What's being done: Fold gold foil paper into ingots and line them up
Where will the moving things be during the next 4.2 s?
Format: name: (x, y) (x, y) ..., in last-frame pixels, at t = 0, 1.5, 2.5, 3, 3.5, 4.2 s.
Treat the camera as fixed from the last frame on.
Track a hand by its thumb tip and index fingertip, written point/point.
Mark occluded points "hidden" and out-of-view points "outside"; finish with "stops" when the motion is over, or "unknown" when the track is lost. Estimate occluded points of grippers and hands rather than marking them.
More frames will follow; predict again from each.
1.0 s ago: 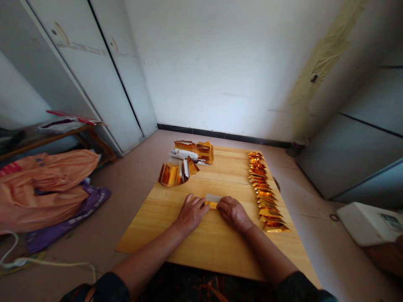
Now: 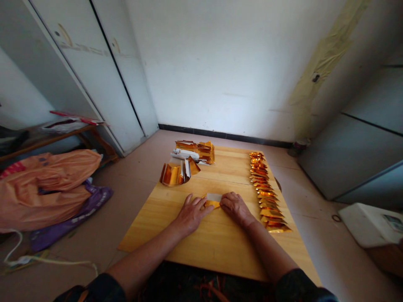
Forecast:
left hand: (203, 211)/(212, 207) (207, 212)/(216, 205) (210, 216)/(215, 208) (204, 209)/(206, 208) (204, 211)/(208, 208) (205, 207)/(206, 209)
right hand: (221, 204)/(220, 207) (219, 202)/(220, 203) (225, 200)/(218, 197) (215, 211)/(211, 203) (213, 214)/(211, 207) (216, 216)/(212, 210)

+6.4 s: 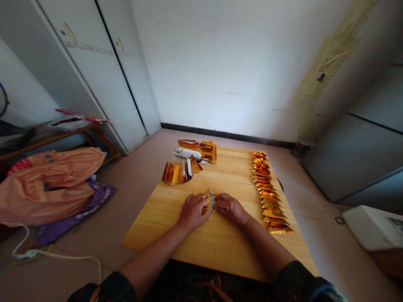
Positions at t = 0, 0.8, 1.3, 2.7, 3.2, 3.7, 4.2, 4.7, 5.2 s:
left hand: (207, 210)/(208, 208) (206, 209)/(209, 206) (206, 210)/(208, 207) (206, 210)/(210, 206) (206, 209)/(210, 204) (201, 206)/(208, 207) (206, 206)/(212, 207) (203, 203)/(209, 203) (206, 202)/(207, 202)

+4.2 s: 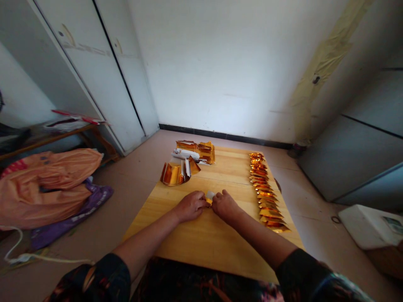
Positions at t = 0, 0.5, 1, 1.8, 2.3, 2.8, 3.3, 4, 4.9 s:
left hand: (204, 207)/(210, 207) (201, 204)/(207, 204) (204, 202)/(205, 203) (204, 202)/(203, 204) (204, 202)/(205, 202) (204, 203)/(206, 201) (200, 197)/(204, 198) (200, 193)/(203, 194) (200, 190)/(202, 193)
right hand: (214, 207)/(215, 209) (214, 205)/(216, 207) (214, 203)/(215, 204) (215, 200)/(215, 199) (215, 201)/(216, 204) (214, 202)/(214, 204) (216, 197)/(216, 200) (219, 194)/(219, 196) (217, 195)/(219, 195)

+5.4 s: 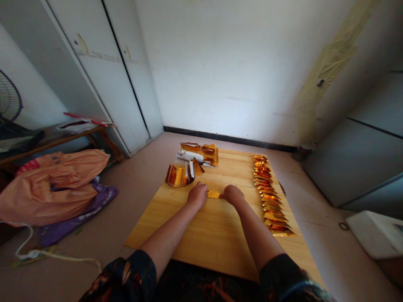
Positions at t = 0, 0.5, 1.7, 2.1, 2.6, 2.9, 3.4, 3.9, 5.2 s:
right hand: (220, 197)/(224, 196) (222, 195)/(225, 195) (222, 192)/(221, 193) (212, 194)/(220, 191) (217, 196)/(221, 191) (223, 196)/(222, 195) (230, 197)/(226, 196) (214, 193)/(211, 193) (215, 194)/(214, 193)

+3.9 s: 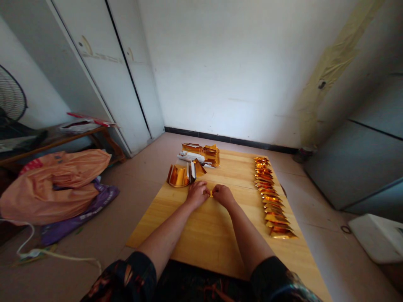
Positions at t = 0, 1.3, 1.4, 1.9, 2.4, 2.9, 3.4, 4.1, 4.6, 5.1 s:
gold foil paper sheet: (212, 193) (212, 194) (212, 193) (210, 194) (216, 194) (217, 193) (220, 195) (221, 196) (221, 194) (219, 194)
left hand: (207, 194)/(209, 193) (203, 193)/(208, 193) (204, 193)/(209, 194) (207, 199)/(210, 200) (213, 196)/(214, 198) (214, 195)/(215, 197) (219, 192)/(218, 194) (218, 196)/(217, 196) (218, 193)/(217, 195) (213, 191)/(216, 190)
right hand: (215, 194)/(211, 194) (216, 195)/(214, 194) (216, 195)/(215, 194) (211, 194)/(215, 190) (221, 190)/(220, 189) (222, 194)/(221, 194) (222, 194)/(222, 194) (231, 202)/(228, 201) (225, 196)/(224, 193) (226, 194)/(224, 198)

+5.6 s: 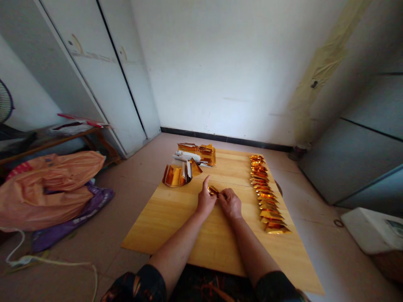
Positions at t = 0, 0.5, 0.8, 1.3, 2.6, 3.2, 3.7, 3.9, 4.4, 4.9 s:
gold foil paper sheet: (214, 191) (215, 192) (214, 191) (214, 190) (214, 193) (217, 196) (218, 198) (218, 197) (215, 199) (248, 223)
left hand: (214, 195)/(208, 176) (214, 196)/(206, 175) (214, 196)/(205, 176) (211, 192)/(209, 182) (211, 197)/(212, 186) (211, 196)/(214, 192) (213, 196)/(214, 197) (212, 198)/(214, 194) (209, 203)/(212, 194) (200, 204)/(205, 199)
right hand: (221, 193)/(220, 197) (223, 192)/(222, 196) (222, 192)/(221, 197) (221, 193)/(220, 197) (220, 193)/(218, 196) (225, 199)/(223, 196) (225, 197)/(223, 199) (225, 199)/(222, 198) (225, 197)/(223, 201) (258, 221)/(255, 223)

